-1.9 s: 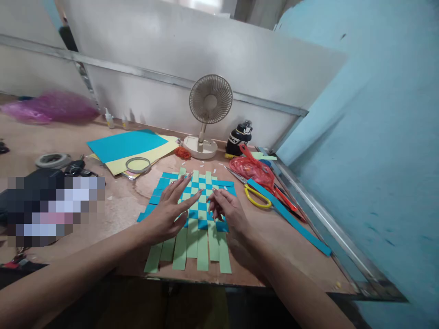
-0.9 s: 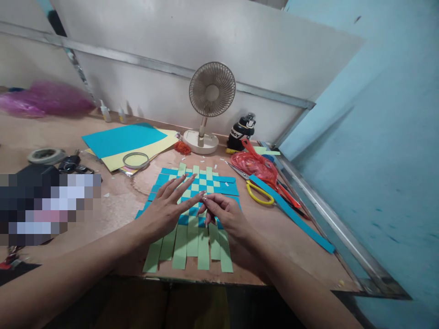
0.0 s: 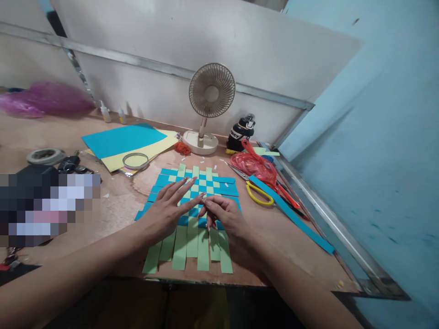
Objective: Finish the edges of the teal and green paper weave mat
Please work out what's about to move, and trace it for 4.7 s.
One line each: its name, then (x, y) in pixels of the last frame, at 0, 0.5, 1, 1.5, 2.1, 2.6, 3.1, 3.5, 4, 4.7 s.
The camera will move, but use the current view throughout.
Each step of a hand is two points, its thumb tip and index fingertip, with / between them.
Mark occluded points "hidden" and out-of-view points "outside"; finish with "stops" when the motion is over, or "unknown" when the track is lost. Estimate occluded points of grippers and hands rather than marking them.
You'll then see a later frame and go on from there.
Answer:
right hand: (205, 200)/(200, 205) (205, 201)/(202, 206) (224, 198)/(220, 203) (252, 218)/(251, 215) (195, 257)/(193, 244) (193, 253)/(193, 237) (194, 257)/(191, 233) (197, 219)/(185, 212) (195, 206)/(190, 195) (195, 199)/(192, 191)

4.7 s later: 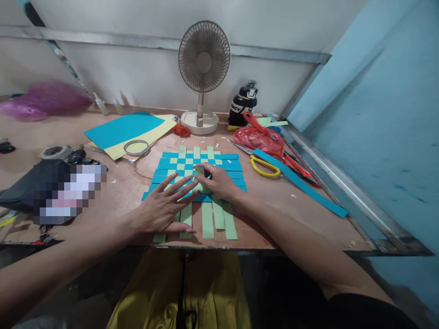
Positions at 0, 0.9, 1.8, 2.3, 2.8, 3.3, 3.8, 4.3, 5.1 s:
left hand: (191, 231)/(202, 195) (191, 234)/(202, 196) (192, 240)/(200, 197) (192, 242)/(202, 197) (193, 238)/(203, 196) (190, 221)/(201, 195) (188, 205)/(201, 194) (188, 222)/(195, 201) (188, 218)/(196, 202)
right hand: (197, 177)/(193, 170) (196, 176)/(193, 165) (212, 203)/(201, 202) (209, 204)/(200, 203) (208, 204)/(200, 202) (210, 203)/(200, 202) (211, 203)/(200, 202) (209, 203)/(199, 201) (217, 192)/(204, 188)

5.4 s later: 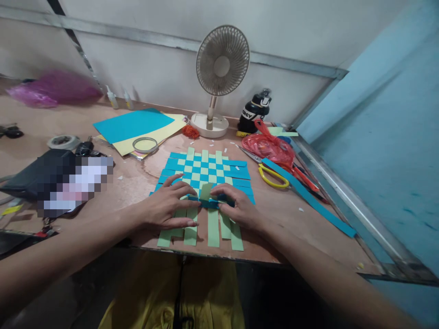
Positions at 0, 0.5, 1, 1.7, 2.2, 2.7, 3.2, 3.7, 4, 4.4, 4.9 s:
left hand: (195, 224)/(202, 207) (194, 231)/(201, 210) (192, 231)/(200, 210) (197, 241)/(214, 202) (195, 246)/(216, 202) (198, 245)/(218, 204) (193, 217)/(209, 181) (169, 218)/(187, 190) (168, 208)/(185, 189) (171, 211)/(185, 192) (174, 202)/(186, 193)
right hand: (224, 205)/(211, 196) (223, 206)/(205, 202) (215, 208)/(203, 206) (221, 200)/(210, 199) (238, 228)/(219, 190) (230, 229)/(212, 196) (230, 200)/(221, 194) (196, 214)/(191, 207) (193, 207)/(191, 200) (190, 221)/(182, 198) (182, 216)/(178, 206)

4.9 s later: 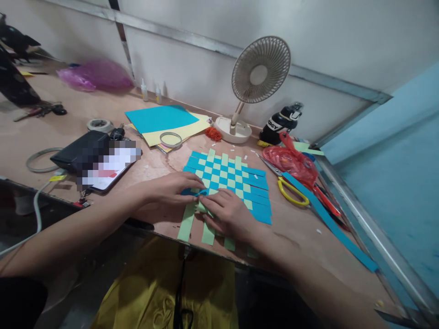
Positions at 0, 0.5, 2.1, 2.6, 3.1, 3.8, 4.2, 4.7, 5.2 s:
thin roll of tape: (171, 140) (171, 140) (173, 140) (173, 141) (190, 143) (217, 168) (217, 177) (233, 173) (237, 172)
left hand: (198, 199)/(208, 193) (196, 197)/(205, 191) (179, 147)/(175, 145) (181, 145)/(178, 143) (198, 147)/(191, 147) (215, 181)/(211, 180) (219, 183)/(219, 177) (229, 183)/(227, 176) (232, 183)/(238, 170)
right hand: (203, 214)/(199, 204) (209, 193)/(212, 200) (212, 198)/(210, 199) (213, 199)/(209, 201) (214, 199)/(210, 199) (225, 184)/(228, 178) (229, 182)/(229, 182) (243, 181)/(244, 177) (231, 185)/(227, 175)

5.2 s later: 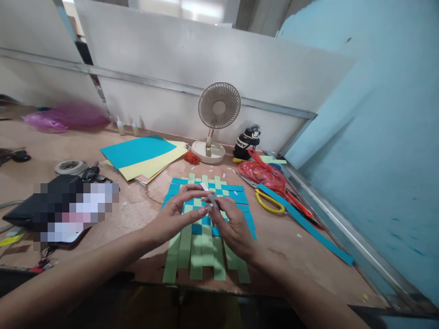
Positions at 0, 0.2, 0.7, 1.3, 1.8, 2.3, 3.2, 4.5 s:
thin roll of tape: (209, 196) (214, 197) (212, 201) (207, 217) (179, 182) (176, 179) (180, 186) (179, 189)
scissors with yellow and red handles: (266, 197) (266, 197) (266, 197) (266, 197) (266, 197) (266, 197) (263, 198) (292, 193)
long teal paper strip: (304, 223) (304, 223) (304, 223) (304, 223) (296, 214) (299, 209) (246, 184) (260, 182)
left hand: (206, 208)/(210, 194) (206, 207)/(206, 191) (196, 191)/(198, 200) (200, 197)/(196, 210) (172, 169)/(175, 167) (166, 166)/(168, 165) (167, 165)/(170, 169) (172, 170)/(174, 171)
right hand: (206, 209)/(202, 200) (211, 209)/(204, 210) (207, 216)/(205, 224) (207, 213)/(203, 211) (277, 199)/(277, 195) (282, 192)/(283, 193) (259, 198)/(271, 194) (282, 190)/(287, 187)

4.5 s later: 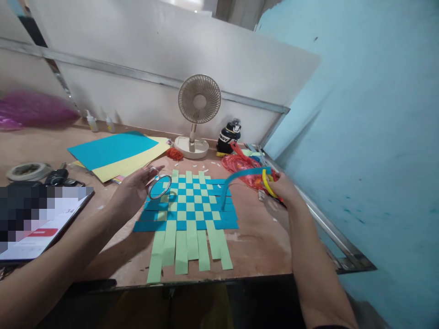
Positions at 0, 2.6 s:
thin roll of tape: (160, 187) (172, 172)
scissors with yellow and red handles: (268, 183) (197, 159)
left hand: (151, 168)/(153, 169) (159, 178)/(169, 185)
right hand: (260, 180)/(265, 177) (178, 157)/(190, 157)

